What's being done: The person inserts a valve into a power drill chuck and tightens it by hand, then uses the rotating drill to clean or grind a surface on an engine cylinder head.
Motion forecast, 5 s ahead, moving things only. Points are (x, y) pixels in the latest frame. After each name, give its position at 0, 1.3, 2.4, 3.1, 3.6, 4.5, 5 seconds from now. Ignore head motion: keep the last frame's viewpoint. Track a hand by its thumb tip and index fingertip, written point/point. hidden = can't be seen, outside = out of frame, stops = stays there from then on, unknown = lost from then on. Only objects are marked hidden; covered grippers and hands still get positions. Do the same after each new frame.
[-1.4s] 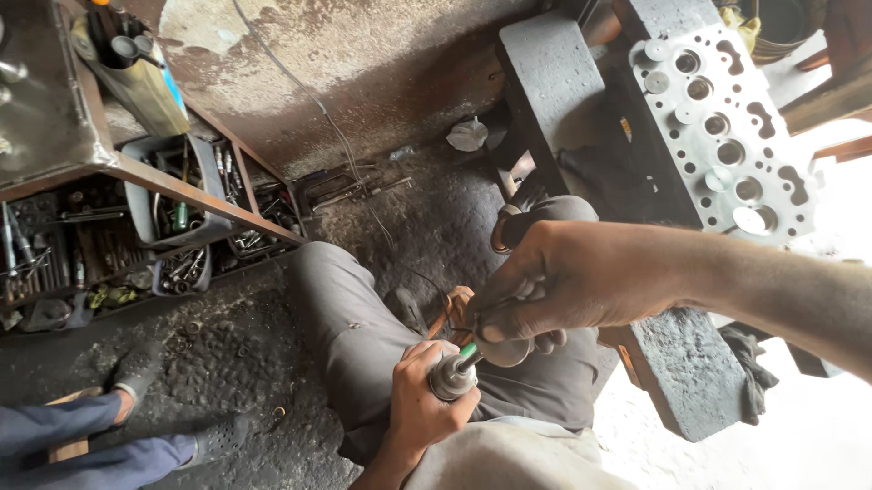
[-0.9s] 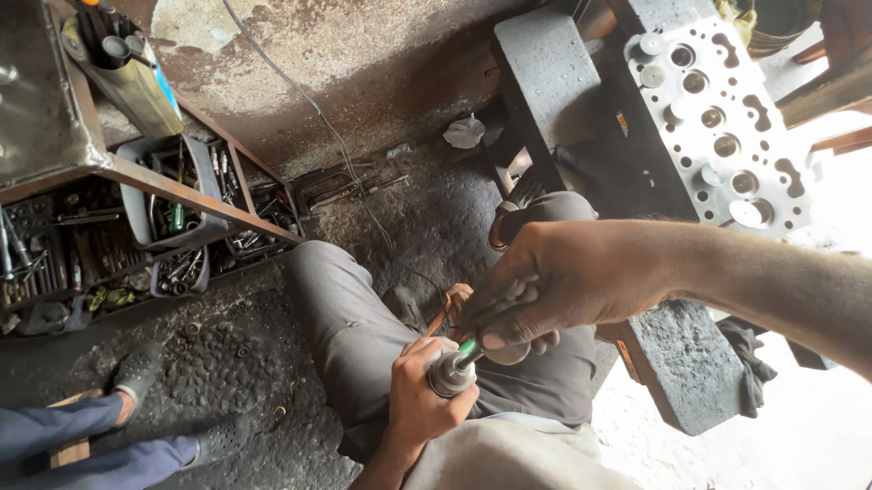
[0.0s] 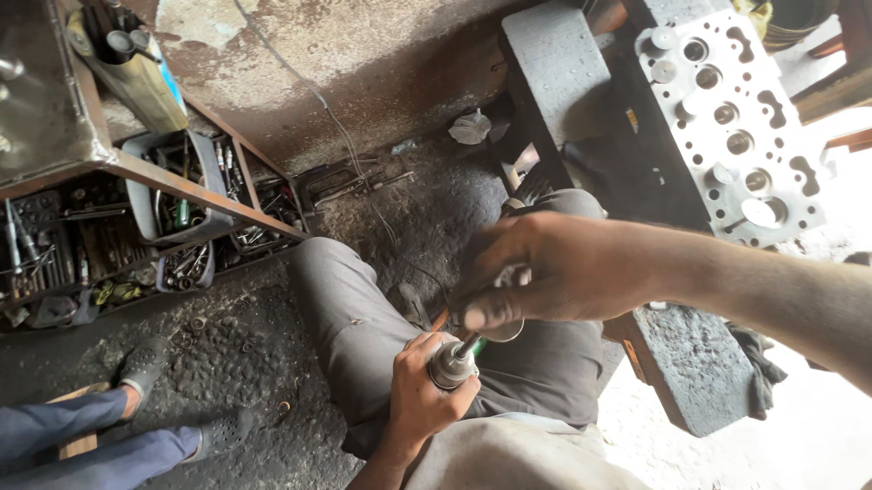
green power drill with metal chuck: (452, 366) (452, 366) (456, 356) (429, 320) stops
steel engine valve: (497, 328) (502, 328) (500, 292) (435, 213) (436, 208) (439, 222) (431, 221)
left hand: (470, 374)/(459, 357) (472, 373)/(459, 358) (470, 362)/(455, 351) (455, 328)/(443, 315) stops
right hand: (471, 329)/(457, 313) (482, 312)/(487, 305) (499, 266)/(473, 254) (426, 240)/(423, 251) (435, 219)/(417, 202) (444, 227)/(447, 194) (433, 234)/(438, 200)

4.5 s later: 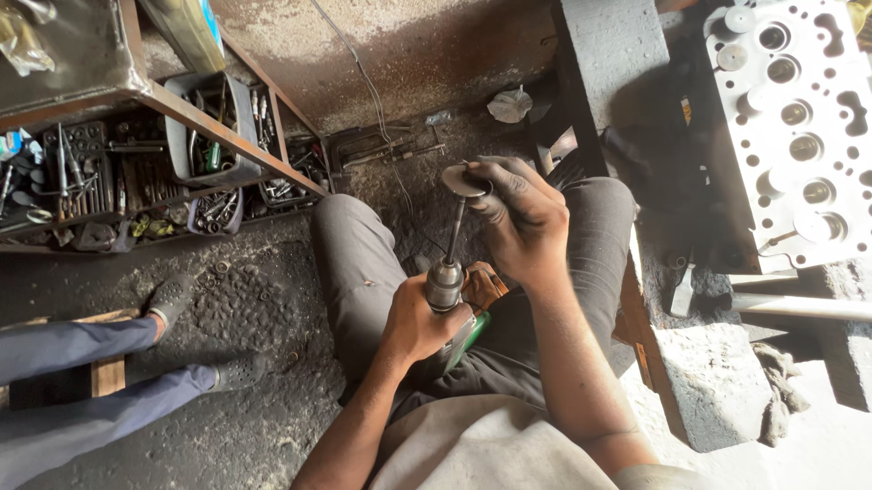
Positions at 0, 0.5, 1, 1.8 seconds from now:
steel engine valve: (463, 191) (455, 189) (442, 177) (438, 169)
right hand: (467, 196)/(475, 163) (455, 202)/(465, 168) (451, 199)/(437, 178) (439, 181)/(424, 169)

